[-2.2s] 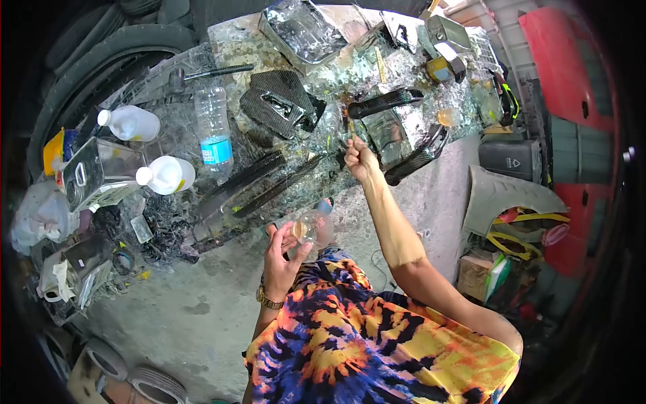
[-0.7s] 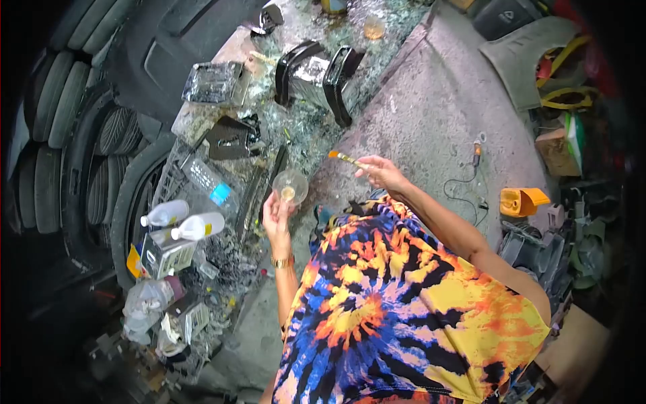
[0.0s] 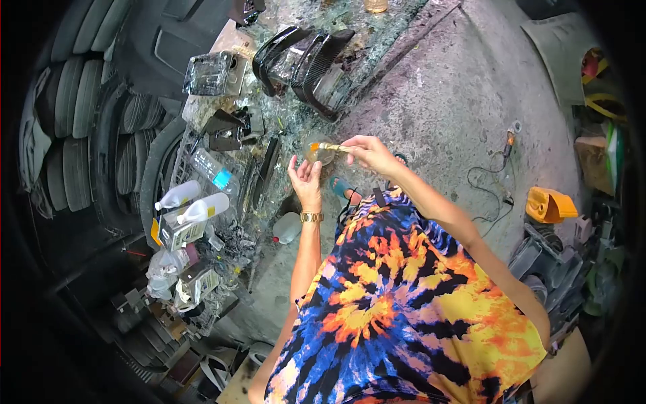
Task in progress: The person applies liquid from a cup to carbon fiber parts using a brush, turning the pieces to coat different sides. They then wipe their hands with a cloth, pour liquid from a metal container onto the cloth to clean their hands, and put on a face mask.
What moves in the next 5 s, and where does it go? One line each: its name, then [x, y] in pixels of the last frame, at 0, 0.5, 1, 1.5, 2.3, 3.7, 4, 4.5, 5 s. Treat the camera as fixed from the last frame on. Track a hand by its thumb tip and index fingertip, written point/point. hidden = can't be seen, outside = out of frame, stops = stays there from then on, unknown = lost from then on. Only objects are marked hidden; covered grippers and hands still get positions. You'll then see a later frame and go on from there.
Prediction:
clear plastic cup: [319, 153] [318, 167] [320, 166] [308, 176] [300, 205] [251, 287] [224, 274] [249, 255] [219, 267]
small orange-bristled brush: [331, 147] [350, 128] [354, 118] [392, 120] [345, 41] [418, 129] [402, 165] [394, 142] [360, 149]
left hand: [319, 164]/[295, 154] [312, 180]/[301, 173] [312, 178]/[304, 172] [302, 188]/[296, 183] [296, 220]/[291, 215] [260, 290]/[258, 286] [232, 277]/[229, 272] [247, 261]/[245, 252] [234, 271]/[220, 263]
right hand: [350, 151]/[343, 148] [362, 134]/[357, 131] [372, 126]/[366, 124] [409, 125]/[403, 120] [367, 34]/[360, 35] [426, 130]/[421, 134] [409, 166]/[409, 166] [405, 144]/[407, 140] [370, 151]/[370, 144]

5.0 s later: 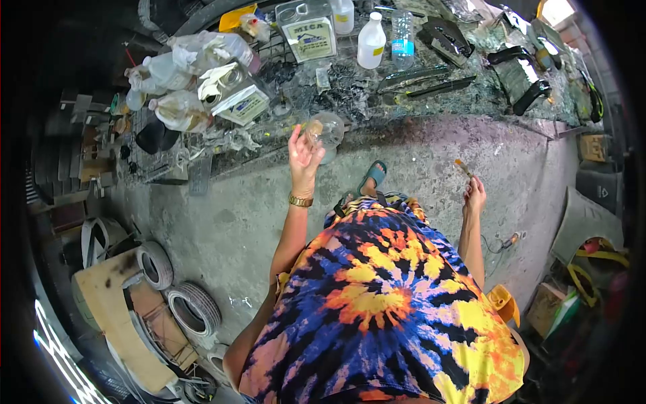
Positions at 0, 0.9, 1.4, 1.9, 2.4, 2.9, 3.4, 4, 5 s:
clear plastic cup: [323, 129] [321, 126] [342, 78] [353, 67] [295, 72] [295, 76] [288, 72] stops
small orange-bristled brush: [465, 170] [444, 152] [448, 144] [448, 160] [455, 167] [447, 148] [332, 119] [242, 142] [180, 158]
small dirty rag: hidden hidden hidden hidden hidden [158, 170] [158, 170] [145, 174] [155, 160]
left hand: [322, 149]/[298, 126] [321, 134]/[304, 127] [346, 90]/[327, 62] [357, 80]/[365, 51] [295, 70]/[290, 79] [295, 77]/[274, 91] [271, 251]/[273, 259] [157, 163]/[157, 162] [184, 167]/[181, 164]
right hand: [473, 178]/[473, 174] [456, 157]/[453, 155] [459, 149]/[457, 147] [460, 167]/[457, 165] [467, 172]/[464, 172] [458, 156]/[457, 150] [353, 117]/[348, 111] [252, 150]/[254, 140] [190, 159]/[190, 157]

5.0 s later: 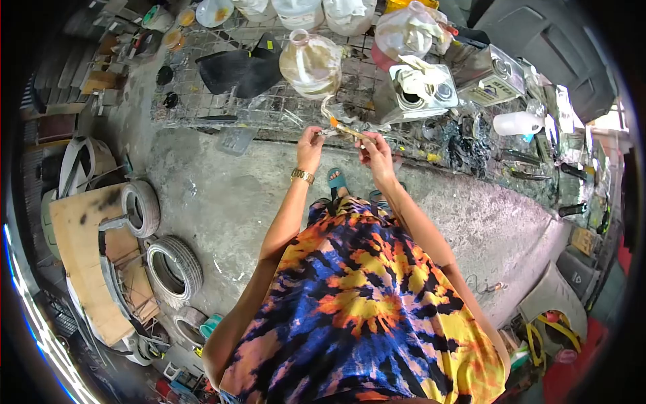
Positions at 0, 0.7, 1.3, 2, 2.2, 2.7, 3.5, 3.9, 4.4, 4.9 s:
small orange-bristled brush: [346, 129] [347, 142] [353, 152] [441, 147] [446, 135] [429, 136] [386, 159] [444, 137] [448, 129] hidden
small dirty rag: [326, 117] [330, 124] [333, 128] [336, 129] [352, 137] [366, 140] [369, 139] [289, 138] [294, 122] [291, 119]
left hand: [324, 136]/[321, 130] [331, 139]/[331, 137] [340, 142]/[342, 144] [335, 141]/[333, 144] [346, 149]/[344, 153] [363, 149]/[363, 151] [364, 142]/[363, 149] [284, 145]/[277, 147] [291, 115]/[292, 112] [384, 106]/[380, 85]
right hand: [365, 139]/[361, 136] [359, 156]/[359, 152] [363, 159]/[360, 157] [452, 166]/[452, 159] [456, 142]/[455, 144] [446, 146]/[443, 141] [401, 169]/[395, 159] [453, 142]/[451, 134] [447, 132]/[450, 125] [440, 81]/[445, 69]

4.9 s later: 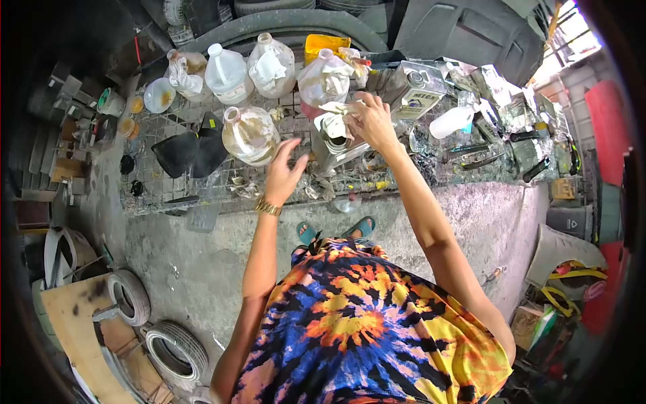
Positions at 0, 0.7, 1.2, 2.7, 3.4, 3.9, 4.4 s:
white cloth: [335, 119] [341, 164] [342, 213] [333, 205] [305, 143] [275, 200] [281, 175]
open rectangular metal can: [339, 143] [339, 143] [339, 143] [347, 136] [341, 133] [326, 175] [329, 162]
left hand: [306, 157]/[299, 140] [331, 160]/[333, 160] [343, 213]/[335, 214] [315, 201]/[312, 197] [339, 155]/[313, 139] [288, 202]/[274, 191] [304, 186]/[300, 182]
right hand: [352, 117]/[353, 104] [378, 146]/[360, 156] [351, 202]/[343, 187] [374, 141]/[367, 110] [352, 146]/[327, 120] [300, 197]/[268, 180] [290, 188]/[280, 166]

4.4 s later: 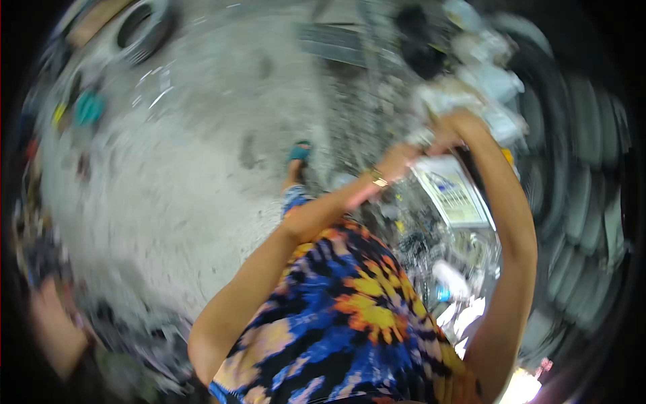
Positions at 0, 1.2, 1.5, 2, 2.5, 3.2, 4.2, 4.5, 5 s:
white cloth: [421, 138] [468, 155] [473, 165] [448, 188] [412, 184] [404, 191] [425, 178] [432, 145] [385, 80]
open rectangular metal can: [452, 190] [469, 187] [465, 186] [480, 201] [465, 188] [455, 189] stops
left hand: [414, 163]/[418, 159] [461, 178]/[470, 166] [471, 156]/[472, 160] [447, 187]/[449, 191] [428, 161]/[425, 165] [412, 174]/[412, 180] [414, 194]/[413, 175] [425, 151]/[440, 135] [393, 81]/[397, 94]
right hand: [436, 156]/[446, 144] [461, 199]/[486, 178] [457, 212]/[494, 193] [449, 203]/[469, 195] [485, 212]/[494, 207] [485, 190]/[487, 184] [423, 150]/[454, 133] [452, 162]/[414, 143] [424, 93]/[426, 86]

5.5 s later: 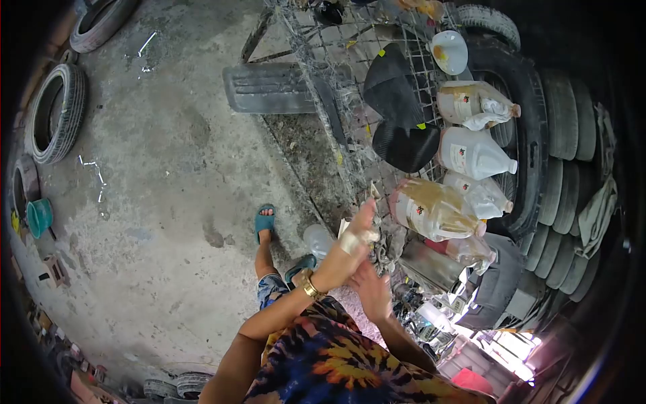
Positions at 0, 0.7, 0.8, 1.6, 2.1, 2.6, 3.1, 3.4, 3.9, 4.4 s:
white cloth: [358, 238] [373, 199] [341, 199] [354, 288] [392, 345] [342, 370] [343, 398] [346, 403] [374, 393] [422, 352]
left hand: [368, 243]/[373, 208] [329, 245]/[352, 209] [317, 220]/[343, 196] [348, 311]/[357, 277] [361, 387]/[379, 353] [341, 386]/[337, 357] [348, 403]/[343, 394] outside/[357, 390] [370, 393]/[368, 389] [433, 377]/[435, 353]
right hand: [388, 269]/[358, 253] [368, 201]/[359, 196] [342, 208]/[337, 195] [352, 302]/[343, 296] [400, 346]/[386, 342] [352, 380]/[328, 359] outside outside outside/[369, 396] [433, 349]/[432, 342]

